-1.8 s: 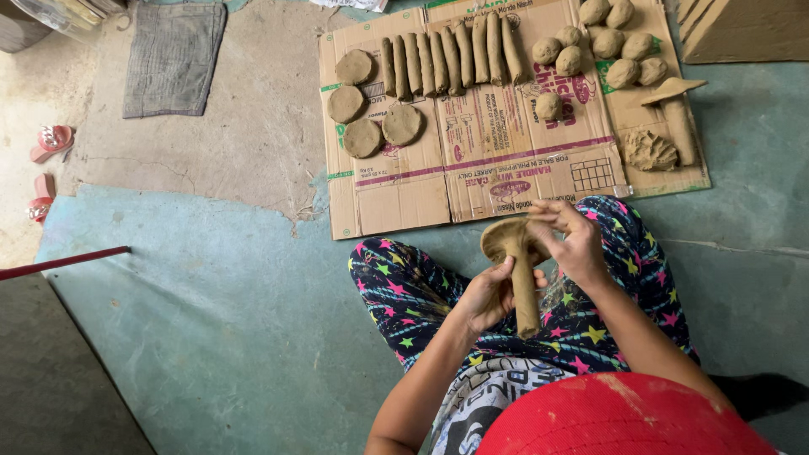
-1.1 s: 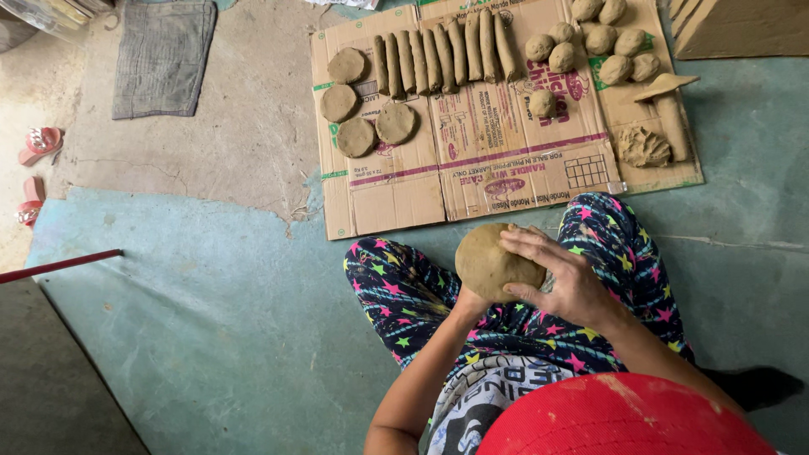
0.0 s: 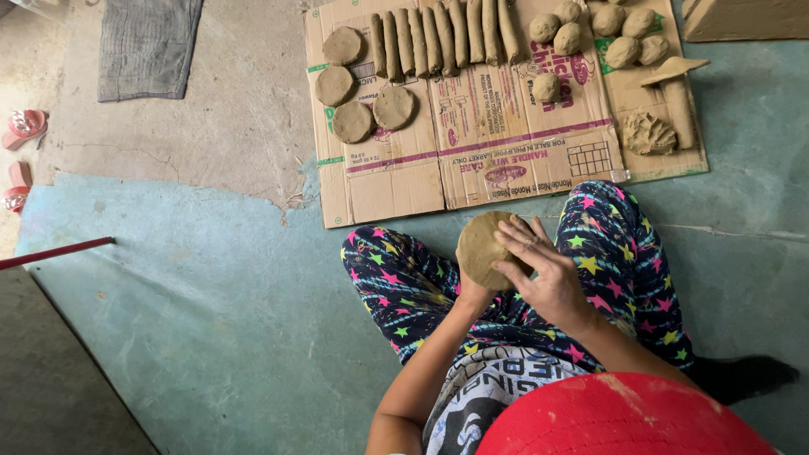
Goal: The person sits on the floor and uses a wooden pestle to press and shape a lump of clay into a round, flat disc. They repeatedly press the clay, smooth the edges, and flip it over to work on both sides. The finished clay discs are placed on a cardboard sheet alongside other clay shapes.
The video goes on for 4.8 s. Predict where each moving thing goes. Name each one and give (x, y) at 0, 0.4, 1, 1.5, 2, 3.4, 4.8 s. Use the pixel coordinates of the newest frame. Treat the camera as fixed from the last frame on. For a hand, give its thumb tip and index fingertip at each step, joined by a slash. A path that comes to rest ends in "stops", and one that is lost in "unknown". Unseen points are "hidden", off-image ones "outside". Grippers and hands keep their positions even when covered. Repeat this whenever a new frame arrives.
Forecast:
mushroom-shaped clay piece: (494, 252) (498, 250) (498, 248) (496, 248) (492, 250) (506, 265) (515, 182)
left hand: (512, 259)/(502, 235) (515, 260)/(510, 236) (512, 250)/(503, 222) (510, 246)/(504, 223) (511, 252)/(502, 225) (532, 288)/(535, 251) (531, 199)/(528, 180)
right hand: (497, 265)/(499, 233) (494, 279)/(496, 230) (492, 268)/(501, 225) (492, 249)/(498, 220) (497, 256)/(508, 216) (514, 295)/(499, 264) (533, 217)/(549, 183)

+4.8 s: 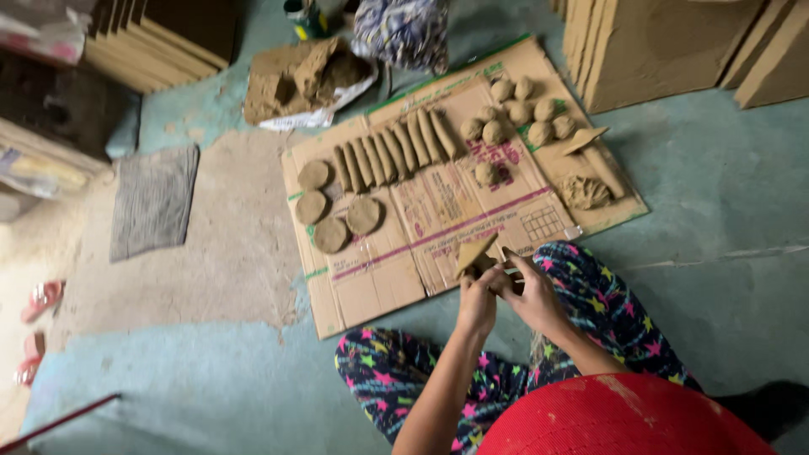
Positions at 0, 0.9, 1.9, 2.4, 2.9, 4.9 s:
mushroom-shaped clay piece: (477, 257) (550, 151) (554, 146) (556, 145) (558, 145) (473, 263)
left hand: (495, 269)/(489, 252) (521, 259)/(513, 247) (527, 261)/(524, 253) (527, 263)/(524, 255) (503, 262)/(504, 256) (456, 281)/(450, 255)
right hand: (499, 286)/(505, 252) (542, 162)/(557, 148) (548, 163)/(564, 146) (551, 163)/(566, 147) (544, 157)/(567, 148) unknown

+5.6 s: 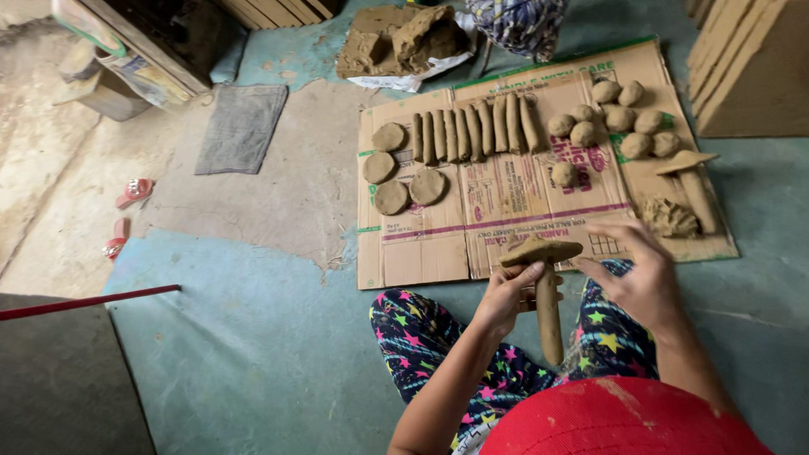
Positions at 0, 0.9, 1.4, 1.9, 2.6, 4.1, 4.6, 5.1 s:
mushroom-shaped clay piece: (544, 278) (551, 299) (544, 296) (541, 294) (575, 236) hidden hidden hidden
left hand: (537, 265)/(550, 268) (542, 289)/(562, 294) (533, 286)/(554, 292) (529, 283)/(550, 287) (557, 254)/(561, 234) (421, 287)/(430, 277) (390, 268)/(411, 252) (389, 256)/(419, 238)
right hand: (577, 262)/(589, 236) (545, 261)/(548, 255) (560, 268)/(551, 248) (548, 273)/(543, 248) (564, 237)/(561, 228) (552, 142)/(559, 139) unknown

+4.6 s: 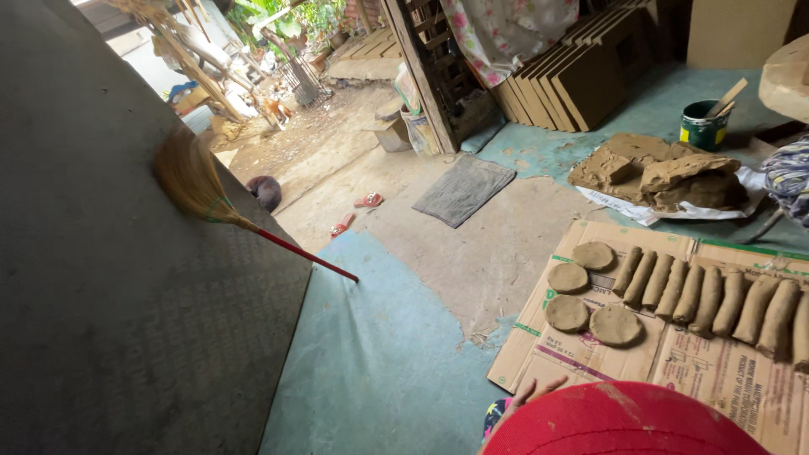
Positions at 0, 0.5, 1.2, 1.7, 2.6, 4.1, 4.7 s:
thick clay roll: (803, 331) (803, 331) (803, 331) (803, 331) (807, 309) (681, 433) (788, 326)
left hand: (529, 382)/(557, 381) (535, 370)/(574, 373) (533, 372)/(569, 374) (561, 322)/(589, 316) (591, 325)/(624, 325) (589, 320)/(618, 317) (586, 318)/(615, 312)

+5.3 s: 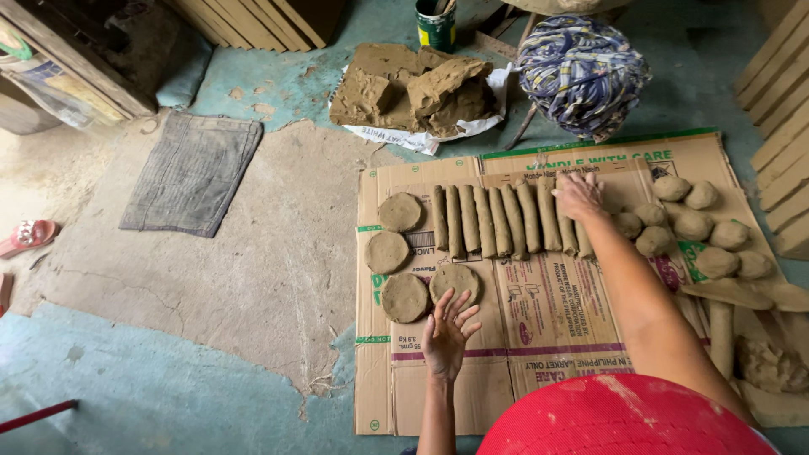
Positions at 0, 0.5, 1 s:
clay roll: (566, 226) (567, 224) (500, 342)
left hand: (431, 317)/(451, 290) (452, 316)/(460, 291) (519, 337)/(507, 312)
right hand: (549, 190)/(557, 169) (557, 204)/(566, 182) (498, 347)/(492, 312)

